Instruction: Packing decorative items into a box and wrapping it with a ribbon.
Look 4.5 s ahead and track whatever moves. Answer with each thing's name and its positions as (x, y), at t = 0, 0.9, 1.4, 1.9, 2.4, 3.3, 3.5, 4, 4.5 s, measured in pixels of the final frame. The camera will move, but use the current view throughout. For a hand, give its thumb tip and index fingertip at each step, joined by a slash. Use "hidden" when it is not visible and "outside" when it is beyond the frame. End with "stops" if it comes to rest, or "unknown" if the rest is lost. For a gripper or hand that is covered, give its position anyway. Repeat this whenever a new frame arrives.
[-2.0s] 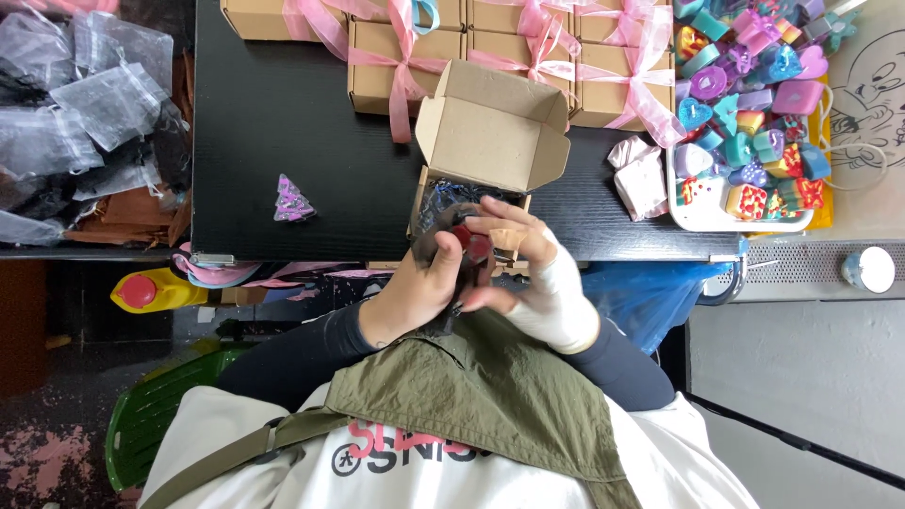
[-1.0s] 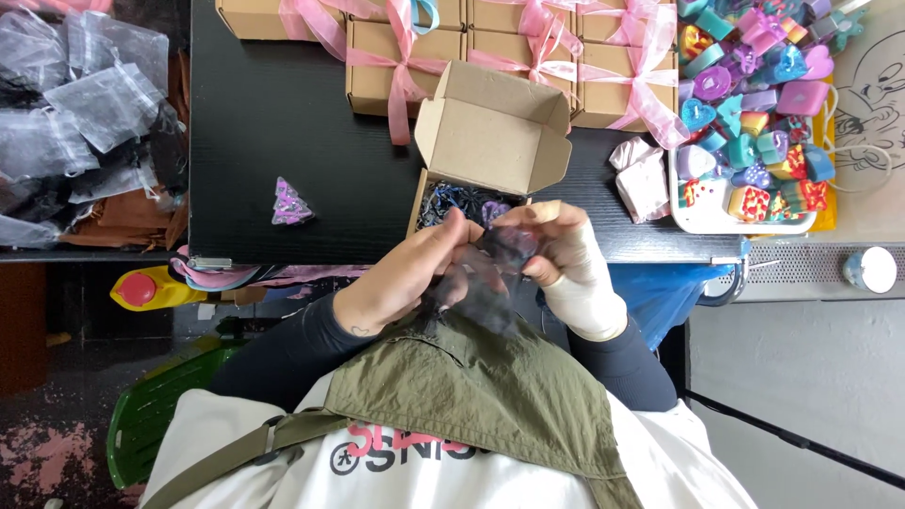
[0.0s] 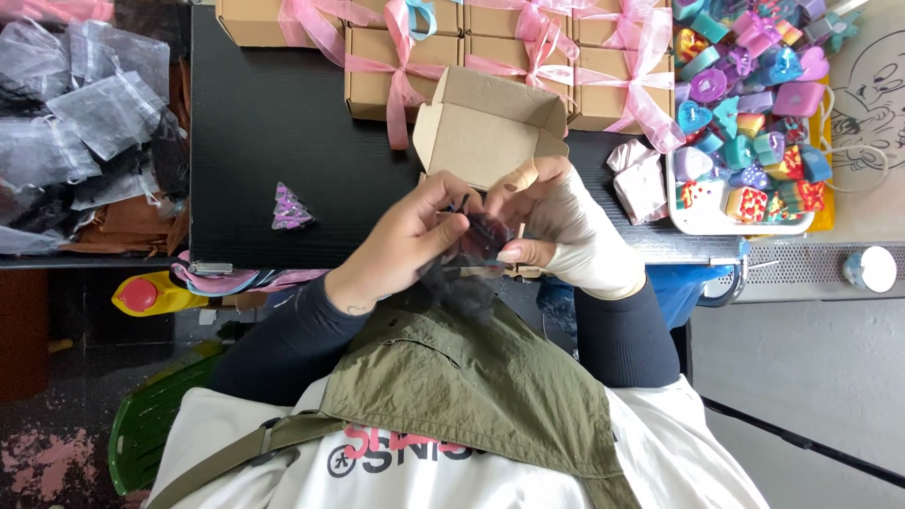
red heart-shaped decoration: (482, 238) (491, 277) (471, 274) (457, 275) (448, 289) (444, 200) (441, 196) (437, 189) (433, 181)
black organza pouch: (470, 264) (482, 273) (475, 266) (469, 267) (453, 285) (455, 200) (456, 198) (458, 190) (449, 190)
left hand: (468, 222)/(465, 215) (476, 236)/(505, 260) (480, 235)/(472, 250) (449, 216)/(487, 235) (443, 207)/(462, 227) (458, 227)/(449, 178) (440, 223)/(444, 179) (431, 201)/(436, 166) (431, 218)/(421, 210)
right hand: (505, 262)/(511, 199) (525, 252)/(555, 236) (498, 277)/(533, 239) (489, 282)/(531, 246) (517, 357)/(553, 344) (475, 208)/(498, 177) (480, 209)/(500, 169) (472, 220)/(492, 198) (460, 250)/(478, 178)

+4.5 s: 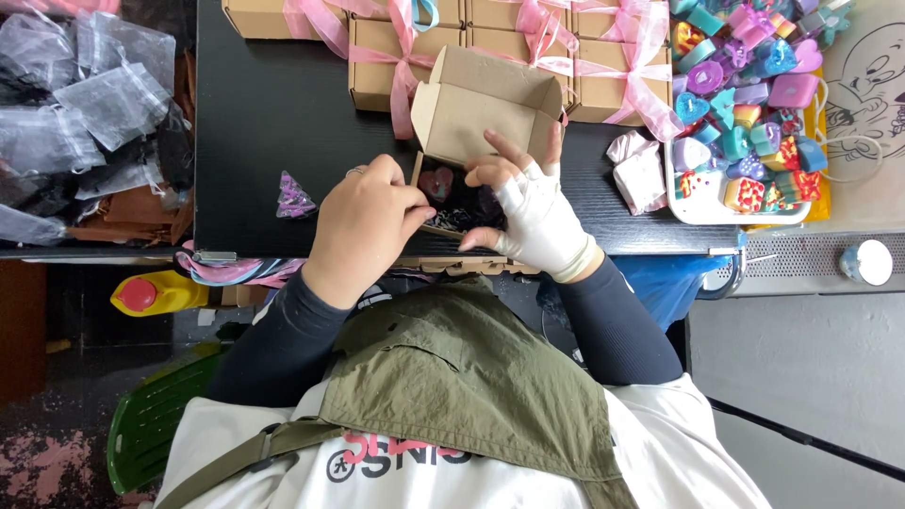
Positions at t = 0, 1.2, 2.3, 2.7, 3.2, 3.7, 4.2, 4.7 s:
purple tree-shaped decoration: (293, 198) (375, 213) (545, 247) (534, 242) (508, 255) (493, 254) (499, 291) (484, 289)
black organza pouch: hidden hidden (441, 227) (450, 239) (461, 257) (460, 250) (463, 289) (466, 302)
left hand: (430, 216)/(420, 208) (401, 235)/(370, 175) (444, 230)/(433, 190) (445, 237)/(447, 233) (452, 238)/(457, 250) (458, 238)/(460, 222) (429, 270)/(460, 243) (457, 259)/(508, 303)
right hand: (458, 248)/(477, 176) (502, 240)/(519, 216) (563, 254)/(562, 195) (560, 255)/(557, 194) (517, 276)/(551, 226) (501, 270)/(526, 221) (518, 303)/(521, 257) (506, 291)/(486, 272)

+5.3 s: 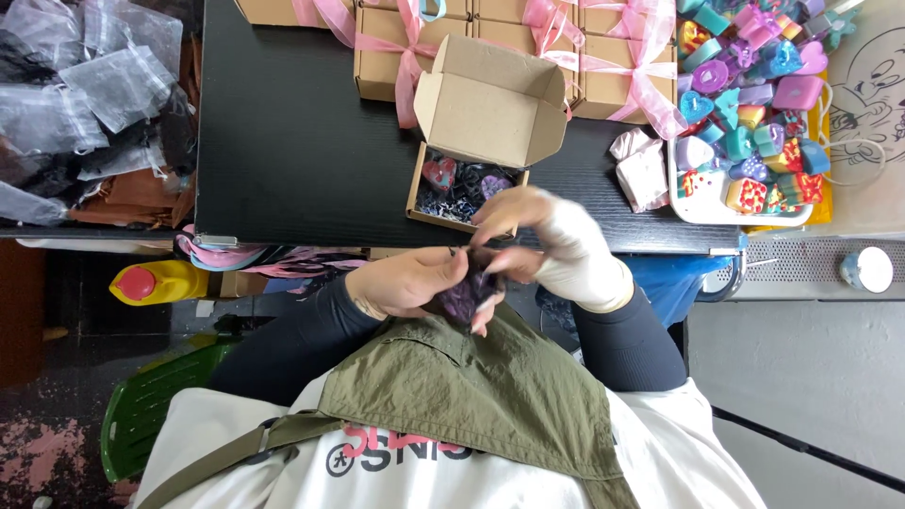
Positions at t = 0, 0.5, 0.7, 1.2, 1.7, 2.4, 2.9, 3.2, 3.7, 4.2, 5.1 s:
small cardboard box: (479, 148) (479, 148) (479, 148) (479, 148) (479, 148) (486, 161) (487, 166) stops
purple tree-shaped decoration: (464, 296) (473, 290) (463, 282) (451, 269) (455, 249) (487, 206) (470, 230) hidden hidden hidden (479, 216)
black organza pouch: (465, 290) (479, 280) (473, 272) (462, 261) (468, 236) (494, 192) (480, 214) (483, 207) (494, 214) (493, 211) (482, 210)
left hand: (462, 256)/(507, 286) (468, 252)/(519, 231) (476, 238)/(514, 236) (446, 219)/(473, 184) (427, 202)/(445, 153) (444, 221)/(435, 219) (446, 232)/(430, 226) (460, 224)/(452, 205) (480, 231)/(481, 194) (480, 225)/(487, 196) (463, 255)/(410, 123)
right hand: (492, 280)/(495, 246) (497, 297)/(518, 277) (497, 284)/(521, 250) (504, 256)/(522, 235) (524, 253)/(546, 206) (492, 189)/(510, 143) (460, 212)/(483, 180) (470, 208)/(490, 174) (538, 191)/(549, 180) (551, 190)/(588, 165) (540, 215)/(595, 166)

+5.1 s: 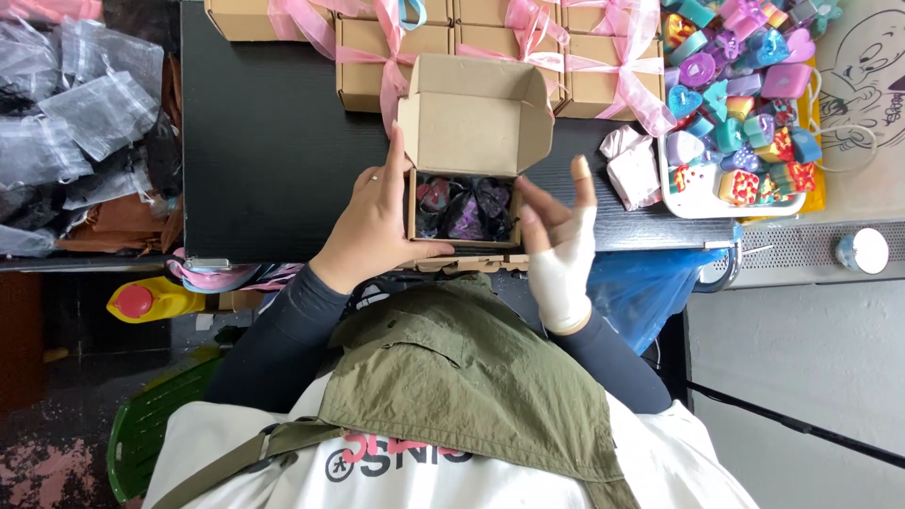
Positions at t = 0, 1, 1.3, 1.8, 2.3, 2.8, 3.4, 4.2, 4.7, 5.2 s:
small cardboard box: (468, 170) (470, 200) (478, 214) (495, 224) (476, 248) (480, 250) (465, 251) (441, 186) (443, 171) (440, 169)
black organza pouch: (433, 201) (432, 206) (431, 219) (447, 229) hidden hidden hidden hidden hidden hidden
purple tree-shaped decoration: (465, 218) (471, 216) (477, 231) (490, 238) hidden hidden hidden hidden hidden hidden
black organza pouch: (468, 212) (472, 208) (477, 224) (490, 231) hidden hidden hidden hidden hidden hidden
left hand: (451, 258)/(390, 128) (457, 251)/(372, 137) (458, 266)/(421, 161) (474, 269)/(420, 166) (438, 252)/(429, 197) (470, 288)/(434, 217) (447, 271)/(428, 228) (276, 233)/(269, 237) (206, 274)/(186, 285) (166, 250)/(156, 262)
right hand: (526, 214)/(580, 163) (539, 242)/(583, 141) (554, 240)/(587, 148) (548, 241)/(580, 151) (535, 340)/(628, 194) (526, 270)/(573, 172) (500, 281)/(518, 212) (455, 259)/(455, 197) (456, 223)/(455, 178) (455, 224)/(456, 182)

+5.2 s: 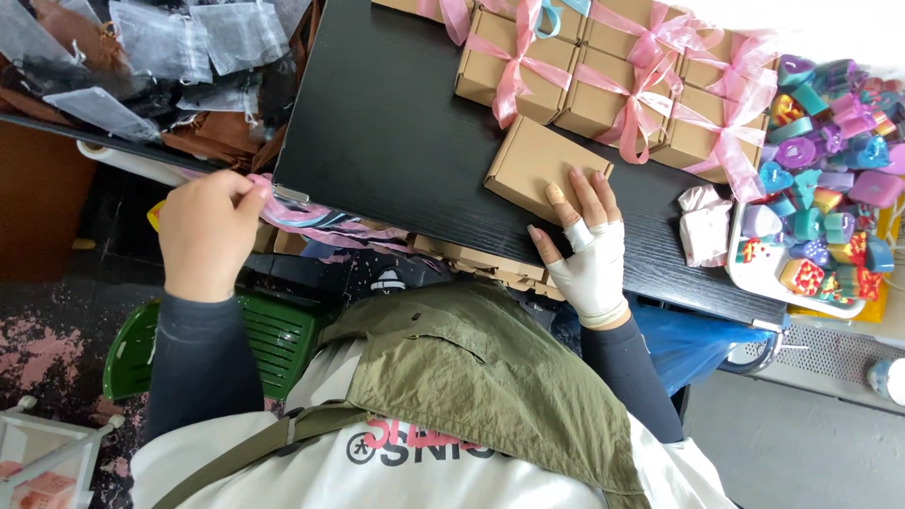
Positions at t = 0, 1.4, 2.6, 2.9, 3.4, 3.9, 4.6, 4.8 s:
small cardboard box: (546, 173) (556, 170) (556, 170) (557, 170) (532, 205) (535, 258) (521, 230) (530, 234)
pink ribbon: (263, 191) (488, 306) (474, 245) (502, 271) (483, 267) (563, 304) (601, 242) (608, 247)
left hand: (262, 177)/(248, 185) (485, 306)/(486, 307) (388, 237)/(396, 232) (453, 264)/(456, 265) (502, 202)/(510, 201) (510, 228)/(532, 209) (519, 218)/(488, 137) (519, 207)/(504, 124)
right hand: (534, 230)/(552, 189) (503, 331)/(493, 228) (580, 234)/(627, 161) (545, 221)/(603, 154) (493, 287)/(594, 227) (586, 257)/(556, 212) (649, 251)/(668, 213) (648, 257)/(671, 218)

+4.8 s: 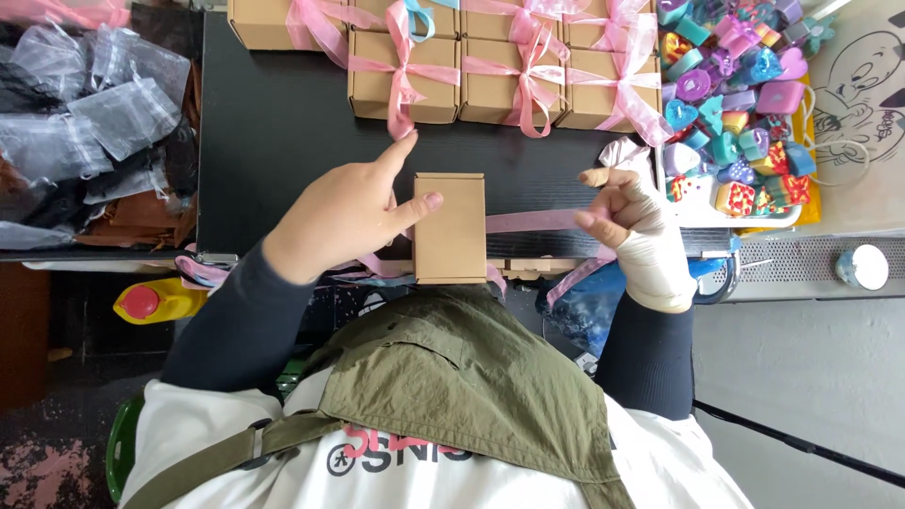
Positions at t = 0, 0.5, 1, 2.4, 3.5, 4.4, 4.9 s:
small cardboard box: (450, 228) (458, 228) (466, 227) (454, 208) (451, 219) (502, 236) (504, 245)
pink ribbon: (534, 221) (493, 237) (545, 220) (508, 227) (508, 267) (495, 239) (504, 248)
left hand: (438, 205)/(407, 131) (528, 272)/(570, 188) (488, 296)/(524, 182) (498, 232)/(520, 193) (491, 209)/(478, 154) (461, 227)/(463, 179) (449, 223)/(457, 175)
right hand: (575, 220)/(587, 178) (490, 222)/(481, 213) (616, 190)/(591, 178) (428, 327)/(401, 305) (486, 195)/(491, 154) (530, 245)/(558, 223) (543, 255)/(577, 217)

